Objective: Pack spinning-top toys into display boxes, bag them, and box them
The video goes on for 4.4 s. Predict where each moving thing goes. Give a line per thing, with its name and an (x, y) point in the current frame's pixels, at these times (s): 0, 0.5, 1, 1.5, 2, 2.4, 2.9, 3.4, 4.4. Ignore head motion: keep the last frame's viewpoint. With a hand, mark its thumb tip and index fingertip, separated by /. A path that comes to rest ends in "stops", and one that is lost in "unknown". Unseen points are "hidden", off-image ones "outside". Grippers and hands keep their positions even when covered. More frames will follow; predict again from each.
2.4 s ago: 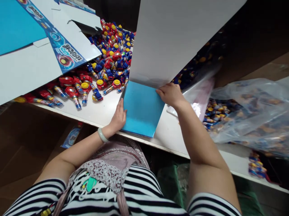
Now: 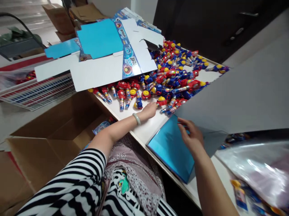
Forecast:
red spinning-top toy: (162, 102) (212, 122) (191, 117) (179, 116) (182, 116) stops
red spinning-top toy: (133, 93) (131, 93) (134, 93) (162, 105) (189, 121) (184, 125) (180, 123) (176, 124) (176, 124)
red spinning-top toy: (121, 95) (121, 95) (121, 95) (121, 95) (121, 95) (121, 95) (121, 95) (133, 96) (172, 135)
left hand: (154, 106)/(155, 105) (134, 101)/(133, 99) (128, 100)/(129, 97) (154, 115)/(151, 112) (163, 125)/(165, 117) (139, 108)/(138, 106) (116, 98)/(115, 97) (131, 108)/(129, 102) unknown
right hand: (178, 123)/(176, 118) (196, 121)/(218, 114) (185, 120)/(191, 113) (177, 120)/(180, 112) (182, 123)/(192, 112) (177, 129)/(182, 121) (173, 127)/(176, 118) unknown

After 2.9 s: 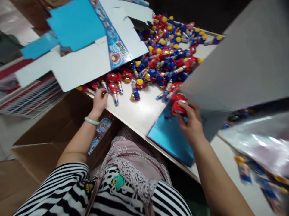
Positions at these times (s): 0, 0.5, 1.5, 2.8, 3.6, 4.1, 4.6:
red spinning-top toy: (113, 89) (125, 86) (170, 121) (173, 124) stops
red spinning-top toy: hidden hidden (129, 86) (166, 138) (168, 140) stops
blue spinning-top toy: (135, 93) (135, 93) (135, 93) (124, 96) (225, 109) (205, 111) (205, 110)
left hand: (109, 91)/(107, 91) (125, 100)/(122, 94) unknown

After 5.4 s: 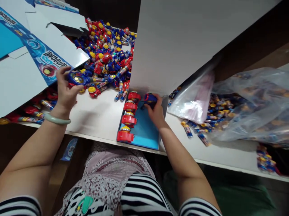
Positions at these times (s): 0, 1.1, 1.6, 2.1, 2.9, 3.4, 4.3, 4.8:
blue spinning-top toy: (150, 99) (163, 102) (159, 101) (158, 100) (160, 101) stops
blue spinning-top toy: (78, 78) (147, 101) (149, 100) stops
blue spinning-top toy: hidden hidden hidden hidden (170, 91) (148, 111) stops
left hand: (85, 86)/(75, 67) (145, 99)/(149, 98) (146, 99)/(150, 97) (107, 84)/(106, 81) (138, 106)/(137, 89) (98, 95)/(94, 87) (122, 89)/(118, 84) (98, 104)/(99, 96)
right hand: (145, 104)/(151, 94) (160, 107)/(166, 98) (161, 108)/(163, 98) (154, 104)/(155, 95) (162, 98)/(179, 77) (146, 115)/(146, 104) (149, 120)/(144, 115) (105, 100)/(110, 73)

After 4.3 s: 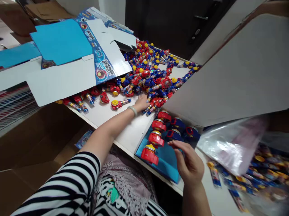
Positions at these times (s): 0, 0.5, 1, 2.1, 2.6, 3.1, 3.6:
blue spinning-top toy: hidden (139, 103) (223, 159) (188, 145) stops
blue spinning-top toy: hidden hidden (120, 116) (186, 159) (170, 150) stops
red spinning-top toy: hidden hidden hidden (150, 92) (148, 104) (286, 191) (200, 170)
red spinning-top toy: hidden hidden (159, 109) (159, 109) (159, 109) (159, 109) (153, 106)
left hand: (149, 103)/(146, 98) (127, 112)/(131, 106) (120, 119)/(128, 115) (149, 109)/(146, 104) (138, 107)/(136, 107) (152, 106)/(148, 104) (145, 108)/(143, 109)
right hand: (176, 149)/(173, 142) (142, 115)/(155, 94) (214, 157)/(227, 148) (173, 160)/(196, 156) (174, 159)/(182, 148) (233, 175)/(288, 171) (188, 169)/(206, 164)

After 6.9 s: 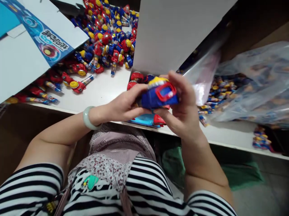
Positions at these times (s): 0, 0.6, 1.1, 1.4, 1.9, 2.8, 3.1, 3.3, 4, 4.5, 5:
blue spinning-top display box: (148, 105) (148, 105) (148, 105) (148, 105) (148, 105) (154, 99) (153, 99) (153, 98) (152, 95) (152, 95) (132, 89)
red spinning-top toy: (159, 120) hidden hidden hidden (163, 117) (163, 119) (163, 119) (163, 119) (163, 119) (163, 119) (153, 103)
blue spinning-top toy: (158, 95) (148, 117) (148, 113) (145, 114) (147, 115) (147, 115) (147, 115) (147, 115) (147, 115) (148, 114) (139, 108)
left hand: (152, 110)/(152, 88) (133, 116)/(135, 109) (132, 117)/(136, 108) (131, 118)/(135, 107) (132, 117)/(140, 108) (149, 40)/(152, 61) (142, 77)/(142, 61) (135, 94)/(137, 82) (129, 101)/(134, 93) (128, 63)/(131, 63) unknown
right hand: (154, 103)/(163, 72) (147, 120)/(146, 108) (149, 119)/(150, 105) (147, 119)/(146, 106) (155, 120)/(154, 105) (220, 56)/(194, 66) (184, 88)/(184, 73) (177, 102)/(175, 89) (169, 112)/(165, 101) (164, 125)/(165, 118) (154, 110)/(152, 108)

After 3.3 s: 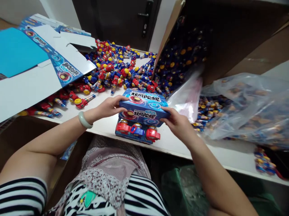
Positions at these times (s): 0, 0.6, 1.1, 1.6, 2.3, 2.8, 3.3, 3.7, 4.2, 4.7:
blue spinning-top display box: (141, 114) (141, 112) (142, 111) (126, 106) (133, 105) (132, 118) stops
red spinning-top toy: (153, 134) (153, 134) (154, 134) (146, 119) hidden hidden hidden hidden hidden hidden
blue spinning-top toy: (137, 130) (137, 130) (139, 129) (133, 124) hidden hidden hidden hidden hidden hidden
clear plastic bag: (186, 96) (186, 96) (186, 96) (186, 96) (186, 96) (186, 96) (193, 90) (196, 85) (139, 64) hidden
left hand: (126, 110)/(128, 101) (122, 117)/(127, 110) (124, 86)/(126, 86) unknown
right hand: (162, 119)/(160, 108) (159, 128)/(155, 117) (156, 142)/(157, 134) (146, 126)/(145, 124) (162, 113)/(162, 112) (154, 111)/(151, 113) (186, 103)/(184, 102) (181, 73)/(178, 70) (107, 114)/(107, 118) (140, 120)/(138, 120)

